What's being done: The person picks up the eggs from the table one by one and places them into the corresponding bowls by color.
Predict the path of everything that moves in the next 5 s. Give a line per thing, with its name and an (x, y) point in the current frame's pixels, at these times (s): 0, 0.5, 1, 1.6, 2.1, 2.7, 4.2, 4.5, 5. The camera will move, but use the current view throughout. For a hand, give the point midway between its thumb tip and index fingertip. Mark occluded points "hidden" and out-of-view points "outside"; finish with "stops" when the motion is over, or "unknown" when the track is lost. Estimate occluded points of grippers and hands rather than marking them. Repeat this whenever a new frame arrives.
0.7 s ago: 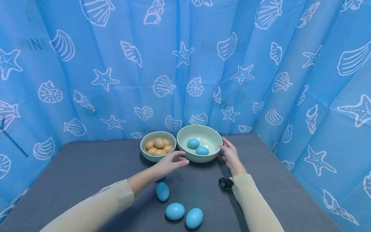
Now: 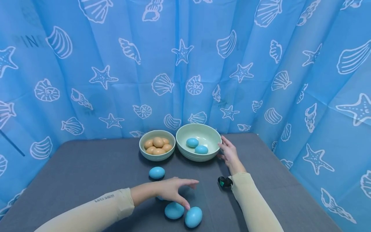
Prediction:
blue egg: (194, 217) (194, 217) (194, 217) (194, 209) (192, 190) (189, 164) (190, 140) (191, 143) (192, 145)
left hand: (197, 193) (200, 209) (201, 215) (201, 209) (198, 190) (195, 163) (195, 140) (195, 144) (194, 147)

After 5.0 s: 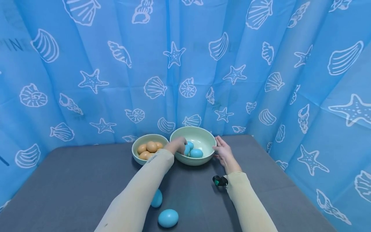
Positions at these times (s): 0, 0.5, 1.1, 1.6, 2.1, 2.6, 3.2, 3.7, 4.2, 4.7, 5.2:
blue egg: (157, 198) (157, 198) (157, 198) (157, 198) (157, 198) (157, 198) (157, 198) (154, 198) (158, 191) (165, 177) (171, 163)
left hand: (189, 150) (190, 150) (189, 147) (181, 148) (173, 159) (169, 178) (164, 192) (163, 195) (166, 189) (171, 173) (178, 160)

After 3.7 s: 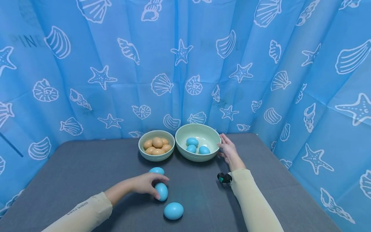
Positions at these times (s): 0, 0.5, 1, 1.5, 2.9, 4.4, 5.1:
blue egg: (161, 191) (165, 185) (171, 171) (178, 158) (198, 147) (198, 151) (198, 151)
left hand: (169, 189) (172, 183) (177, 169) (184, 156) (203, 146) (202, 146) (191, 146)

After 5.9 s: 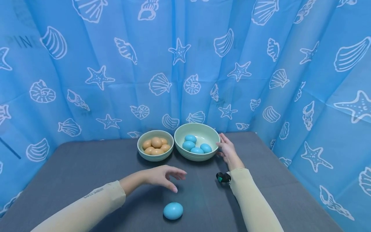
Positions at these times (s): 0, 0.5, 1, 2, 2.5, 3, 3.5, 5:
blue egg: (173, 211) (173, 211) (173, 211) (175, 206) (177, 193) (176, 173) (176, 169) (187, 140)
left hand: (186, 181) (182, 199) (177, 207) (179, 205) (183, 192) (182, 174) (181, 169) (192, 140)

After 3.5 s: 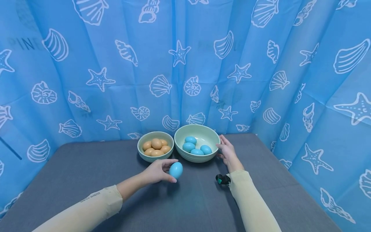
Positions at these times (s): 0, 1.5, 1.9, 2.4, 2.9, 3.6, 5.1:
blue egg: (176, 170) (187, 141) (192, 144) (193, 148) (194, 151) stops
left hand: (181, 170) (192, 141) (197, 146) (195, 147) (196, 148) (195, 146) (163, 163)

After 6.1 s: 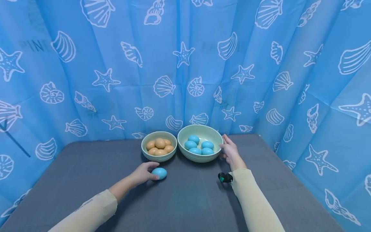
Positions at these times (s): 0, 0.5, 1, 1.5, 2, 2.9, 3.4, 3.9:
blue egg: (159, 173) (160, 174) (169, 168) (176, 163) (186, 152) (201, 151) stops
left hand: (163, 172) (164, 174) (173, 169) (180, 163) (191, 151) (205, 151) stops

